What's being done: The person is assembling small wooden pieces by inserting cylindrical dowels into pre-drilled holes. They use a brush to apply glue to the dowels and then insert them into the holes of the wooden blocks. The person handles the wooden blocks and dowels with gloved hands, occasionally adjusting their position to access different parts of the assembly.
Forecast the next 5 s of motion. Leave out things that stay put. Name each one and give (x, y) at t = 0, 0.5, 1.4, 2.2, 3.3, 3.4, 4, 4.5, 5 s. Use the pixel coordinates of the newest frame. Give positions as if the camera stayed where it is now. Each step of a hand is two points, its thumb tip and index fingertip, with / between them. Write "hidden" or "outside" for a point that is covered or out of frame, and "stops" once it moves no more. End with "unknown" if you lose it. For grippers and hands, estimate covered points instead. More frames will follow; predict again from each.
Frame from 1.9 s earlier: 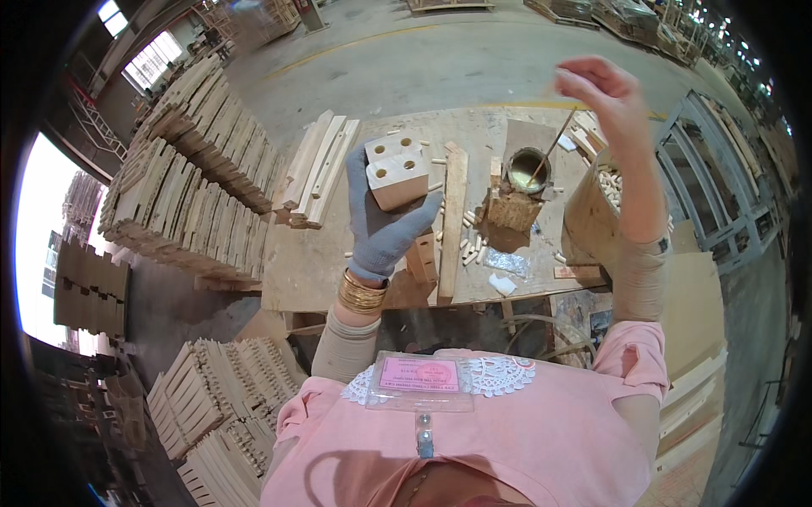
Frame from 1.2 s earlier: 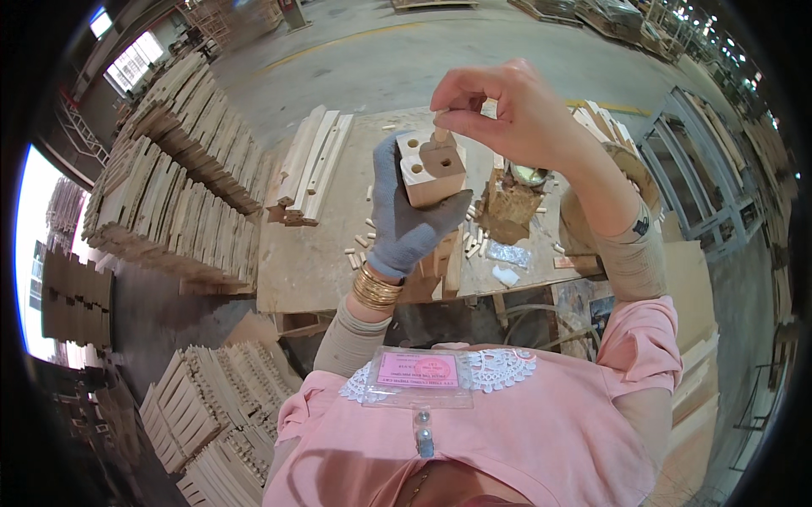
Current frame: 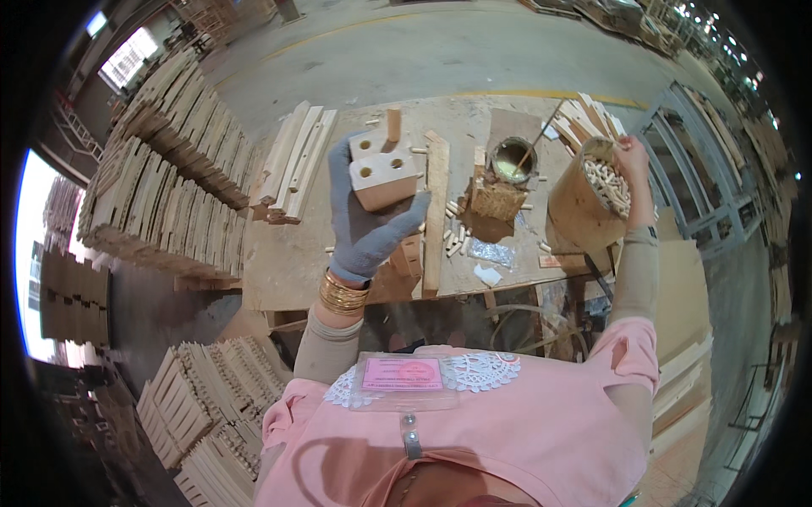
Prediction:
pair of drilled wooden legs: (387, 194) (389, 195) (383, 196) (347, 201) (392, 192) (392, 193) (358, 186) (342, 194) (352, 192)
wooden dowel: (393, 125) (394, 128) hidden (345, 137) hidden hidden (361, 115) (338, 126) (351, 125)
wooden dowel: hidden (418, 126) hidden (343, 167) (407, 155) (407, 155) (358, 143) (331, 154) (347, 152)
wooden dowel: hidden hidden hidden hidden (352, 145) (352, 146) (330, 126) (307, 134) (321, 132)
left hand: (429, 202)/(374, 141) (425, 201)/(369, 144) (419, 199)/(368, 148) (389, 212)/(337, 160) (422, 196)/(372, 142) (422, 196)/(372, 143) (399, 193)/(341, 139) (384, 203)/(314, 153) (393, 202)/(326, 147)
right hand: (613, 146)/(616, 142) (440, 125)/(422, 106) (389, 144)/(374, 140) (595, 168)/(599, 159) (354, 126)/(357, 111) (355, 126)/(358, 110) (529, 47)/(530, 46) (617, 177)/(619, 173) (618, 177)/(619, 174)

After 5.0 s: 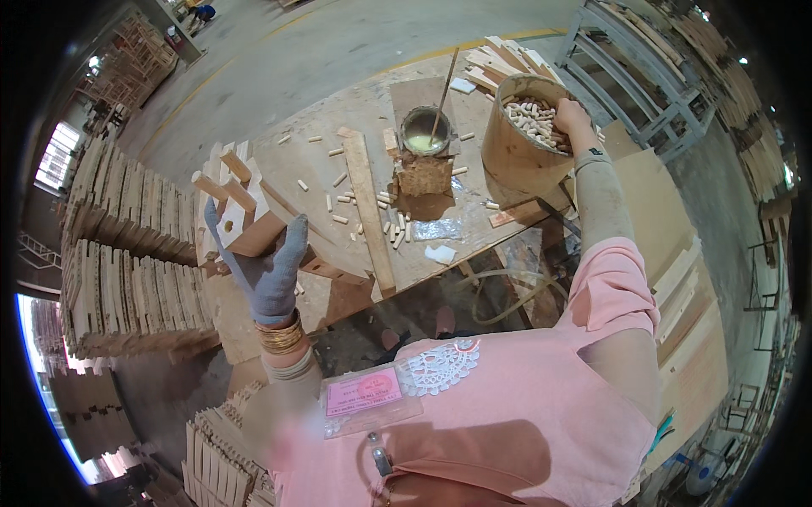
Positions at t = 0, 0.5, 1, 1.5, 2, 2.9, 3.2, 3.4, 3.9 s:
pair of drilled wooden legs: (260, 233) (296, 218) (318, 193) (329, 182) (335, 179) (287, 199) (290, 203) (297, 199) (302, 197)
wooden dowel: (236, 166) (258, 150) (263, 143) (243, 152) (233, 156) (216, 163) (212, 174) stops
wooden dowel: (241, 195) (270, 180) (280, 166) (264, 181) (253, 181) (234, 181) (229, 193) (238, 194) (234, 198)
wooden dowel: (209, 186) (231, 175) (240, 162) hidden hidden (202, 181) (200, 191) stops
wooden dowel: hidden hidden (246, 161) (202, 216) (206, 211) (220, 205) (218, 216) stops
long wooden striking stick: (368, 210) (368, 210) (368, 210) (368, 210) (368, 210) (381, 197) (290, 18) (204, 175) (119, 115)
left hand: (302, 228)/(224, 197) (315, 224)/(239, 188) (315, 209)/(251, 174) (314, 205)/(247, 176) (314, 202)/(248, 170) (265, 222)/(218, 202) (262, 234)/(212, 203) (266, 232)/(214, 200) (260, 243)/(221, 199)
right hand: (561, 112)/(562, 108) (571, 116)/(570, 110) (263, 120)/(253, 107) (213, 199)/(202, 193) (223, 200)/(212, 198) (377, 227)/(388, 195) (406, 153)/(400, 70) (378, 215)/(265, 100) (291, 323)/(153, 201)

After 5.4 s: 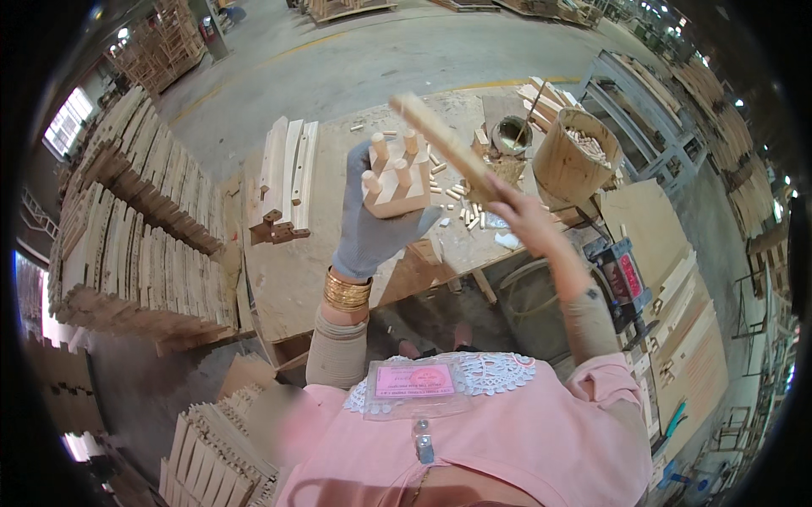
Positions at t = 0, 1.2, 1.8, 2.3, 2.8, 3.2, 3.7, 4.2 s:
pair of drilled wooden legs: (401, 203) (696, 310) (681, 314) hidden hidden hidden hidden hidden
pair of drilled wooden legs: (279, 171) (279, 171) (279, 171) (279, 171) (283, 165) (289, 191) (297, 183) (266, 197)
long wooden striking stick: (454, 150) (433, 218) stops
left hand: (429, 208)/(388, 149) (751, 296)/(759, 251) (442, 222)/(420, 209) (295, 213)/(267, 197) (296, 209)/(280, 190) (299, 218)/(285, 201) (312, 214)/(271, 169) (281, 212)/(263, 182)
right hand: (496, 208)/(494, 173) (696, 322)/(705, 304) (708, 262)/(714, 256) (427, 225)/(419, 203) (377, 251)/(368, 234) (317, 244)/(303, 186) (298, 197)/(301, 150) (260, 214)/(257, 147)

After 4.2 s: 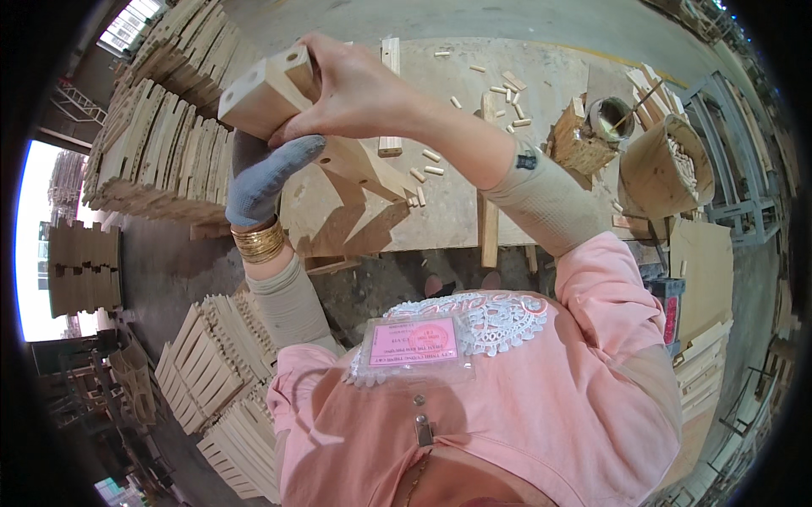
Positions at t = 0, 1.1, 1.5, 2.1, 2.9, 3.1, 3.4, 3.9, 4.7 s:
pair of drilled wooden legs: (304, 120) (324, 178) (392, 136) (440, 122) (477, 119) (480, 112) (476, 112) (470, 111) (465, 106)
thin glue brush: (638, 104) (638, 104) (638, 104) (621, 91) (626, 96) (636, 97) (635, 95) (643, 111) (641, 137)
bunch of loose dowels: (421, 180) (439, 169) (473, 138) (498, 149) stops
left hand: (313, 145)/(299, 106) (301, 185)/(290, 153) (396, 129)/(370, 84) (468, 100)/(440, 50) (527, 120)/(498, 61) (531, 124)/(503, 64) (526, 124)/(499, 66) (521, 120)/(490, 64) (511, 120)/(480, 61)
right hand: (285, 147)/(296, 66) (438, 162)/(440, 142) (453, 161)/(450, 146) (622, 75)/(627, 76) (632, 85)/(631, 86) (643, 89)/(639, 90) (643, 89)/(643, 89) (649, 108)/(648, 105) (650, 136)/(643, 131)

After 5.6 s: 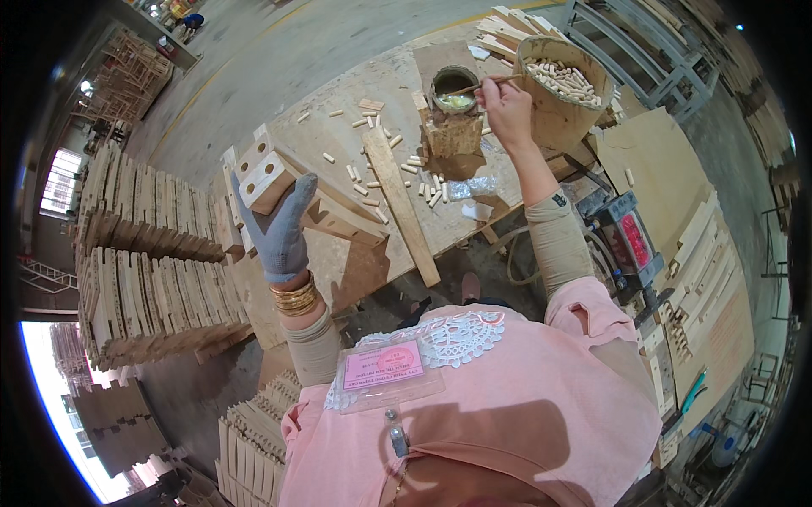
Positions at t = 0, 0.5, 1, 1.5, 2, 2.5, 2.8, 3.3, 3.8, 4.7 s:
pair of drilled wooden legs: (292, 184) (294, 182) (294, 184) (296, 190) (298, 192) (307, 190) (309, 188) (318, 182) (317, 178) (296, 191)
thin glue brush: (485, 85) (506, 93) (502, 99) (511, 88) (524, 73) (433, 15) (222, 91) (214, 124) (206, 108) outside
left hand: (307, 186)/(262, 155) (309, 186)/(268, 154) (316, 187)/(270, 154) (326, 186)/(273, 154) (333, 185)/(281, 155) (343, 182)/(286, 152) (349, 180)/(292, 151) (353, 178)/(292, 153) (349, 175)/(290, 151) (334, 182)/(280, 153)
right hand: (485, 80)/(479, 83) (521, 91)/(515, 92) (525, 100)/(516, 107) (536, 95)/(527, 91) (547, 89)/(542, 81) outside (190, 18)/(225, 16) (168, 78)/(207, 64) (168, 85)/(197, 70) outside

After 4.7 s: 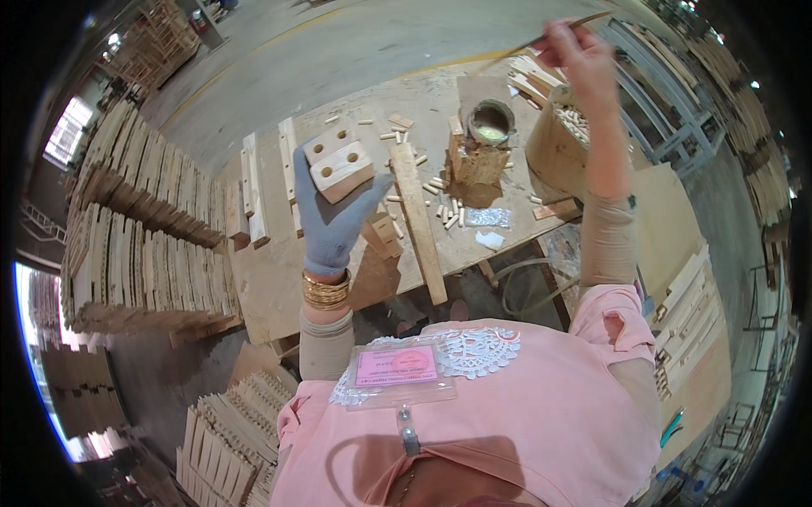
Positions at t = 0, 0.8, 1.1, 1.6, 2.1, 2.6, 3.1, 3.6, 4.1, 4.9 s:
pair of drilled wooden legs: (349, 184) (357, 182) (360, 184) (360, 187) (359, 187) (361, 187) (359, 188) (363, 187) (369, 187) (377, 188)
thin glue brush: (546, 38) (516, 94) (515, 107) (553, 108) (548, 120) (512, 113) (527, 114) (535, 132) (562, 116) (522, 43)
left hand: (389, 184)/(340, 143) (393, 187)/(343, 142) (395, 187)/(343, 140) (398, 188)/(348, 143) (397, 186)/(345, 142) (400, 186)/(349, 141) (398, 188)/(344, 144) (400, 189)/(349, 145) (408, 190)/(357, 144) (413, 192)/(362, 144)
right hand: (549, 25)/(541, 33) (517, 82)/(519, 85) (529, 91)/(524, 96) (581, 108)/(572, 110) (565, 117)/(560, 117) (528, 94)/(524, 101) (548, 107)/(543, 109) (553, 134)/(546, 136) (582, 126)/(577, 119) (588, 35)/(574, 40)

